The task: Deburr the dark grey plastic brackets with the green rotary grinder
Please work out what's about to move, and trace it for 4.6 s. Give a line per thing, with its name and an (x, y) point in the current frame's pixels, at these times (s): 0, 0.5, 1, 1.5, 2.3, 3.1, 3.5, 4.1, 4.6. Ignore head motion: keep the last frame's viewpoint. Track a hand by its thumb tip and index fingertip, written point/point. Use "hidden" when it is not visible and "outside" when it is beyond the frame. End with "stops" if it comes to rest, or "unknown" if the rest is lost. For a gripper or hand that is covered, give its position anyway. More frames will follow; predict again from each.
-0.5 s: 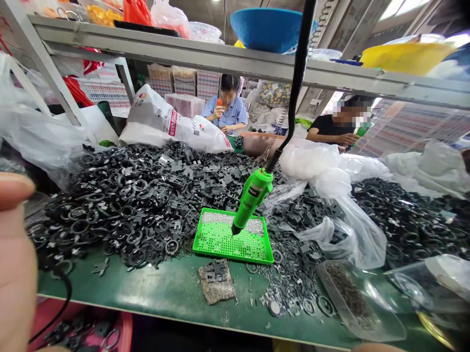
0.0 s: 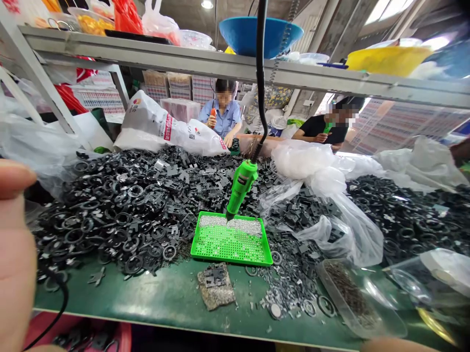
dark grey slotted plastic bracket: (214, 277) (214, 277) (214, 286) (213, 283) (214, 285) (214, 282) (214, 286) (216, 290) (218, 301)

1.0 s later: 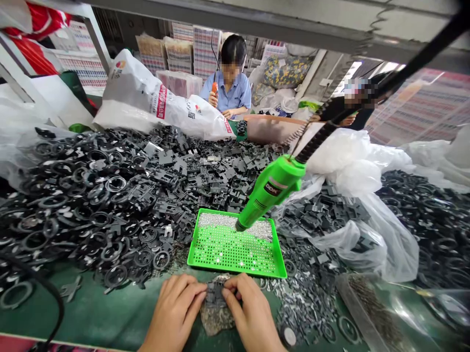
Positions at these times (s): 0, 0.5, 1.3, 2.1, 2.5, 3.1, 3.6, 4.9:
dark grey slotted plastic bracket: (214, 294) (213, 290) (215, 293) (215, 291) (215, 298) (217, 304) (220, 317) (220, 301)
left hand: (203, 294)/(207, 291) (205, 288)/(207, 291) (200, 303)/(205, 282) (206, 303)/(208, 278) (206, 307)/(208, 293) (207, 325)/(208, 308) (210, 327)/(212, 309) (211, 286)/(215, 288)
right hand: (227, 290)/(225, 296) (225, 292)/(224, 297) (227, 290)/(223, 291) (223, 287)/(220, 291) (215, 323)/(214, 304) (223, 334)/(218, 339) (227, 323)/(226, 336) (228, 315)/(225, 320)

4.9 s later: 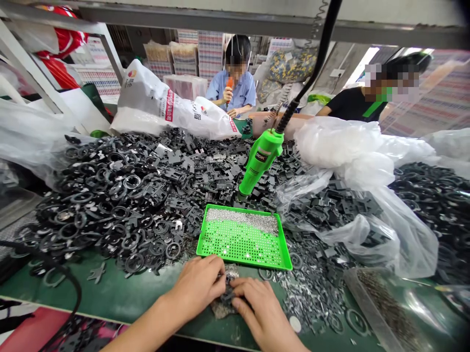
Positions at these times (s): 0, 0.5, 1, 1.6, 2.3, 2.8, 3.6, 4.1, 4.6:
left hand: (219, 274)/(223, 277) (214, 284)/(216, 285) (215, 295)/(223, 285) (221, 294)/(225, 268) (222, 299)/(219, 270) (214, 299)/(217, 274) (215, 300)/(221, 284) (215, 298)/(226, 287) (199, 283)/(208, 271)
right hand: (235, 300)/(233, 304) (239, 286)/(239, 298) (229, 289)/(234, 308) (243, 285)/(245, 304) (237, 282)/(242, 299) (234, 285)/(239, 300) (232, 285)/(239, 298) (235, 283)/(239, 290) (237, 279)/(237, 287)

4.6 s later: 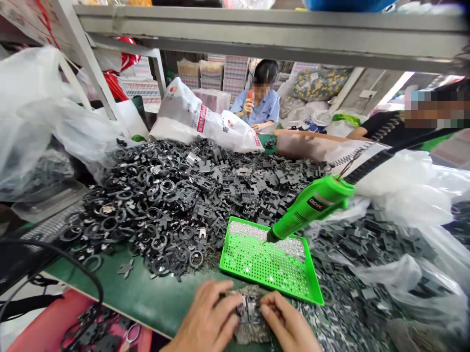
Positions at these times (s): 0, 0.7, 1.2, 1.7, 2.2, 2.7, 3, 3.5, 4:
dark grey ring piece: hidden hidden (253, 310) (244, 305) (237, 300) (236, 299) (240, 298) (254, 296) (247, 301)
left hand: (222, 300)/(232, 288) (190, 243)/(191, 247) (248, 322)/(245, 325) (237, 317)/(238, 296) (239, 318)/(241, 296) (244, 317)/(245, 298) (244, 307)/(248, 294) (246, 309)/(249, 304) (247, 309)/(250, 304)
right hand: (262, 303)/(260, 313) (262, 305)/(258, 311) (258, 332)/(253, 317) (258, 315)/(249, 304) (252, 313)/(244, 309) (254, 315)/(248, 316) (249, 307)/(239, 289) (256, 297)/(251, 291) (254, 297)/(258, 302)

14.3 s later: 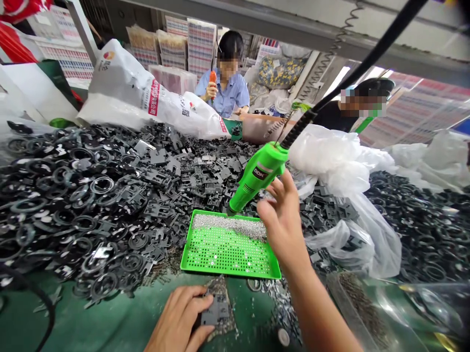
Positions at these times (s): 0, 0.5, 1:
green rotary power tool: (258, 176) (270, 221) (266, 226)
left hand: (206, 321)/(211, 302) (210, 313)/(210, 293) (211, 312)/(211, 292)
right hand: (258, 206)/(267, 180) (252, 229)/(245, 210) (262, 239)/(243, 218)

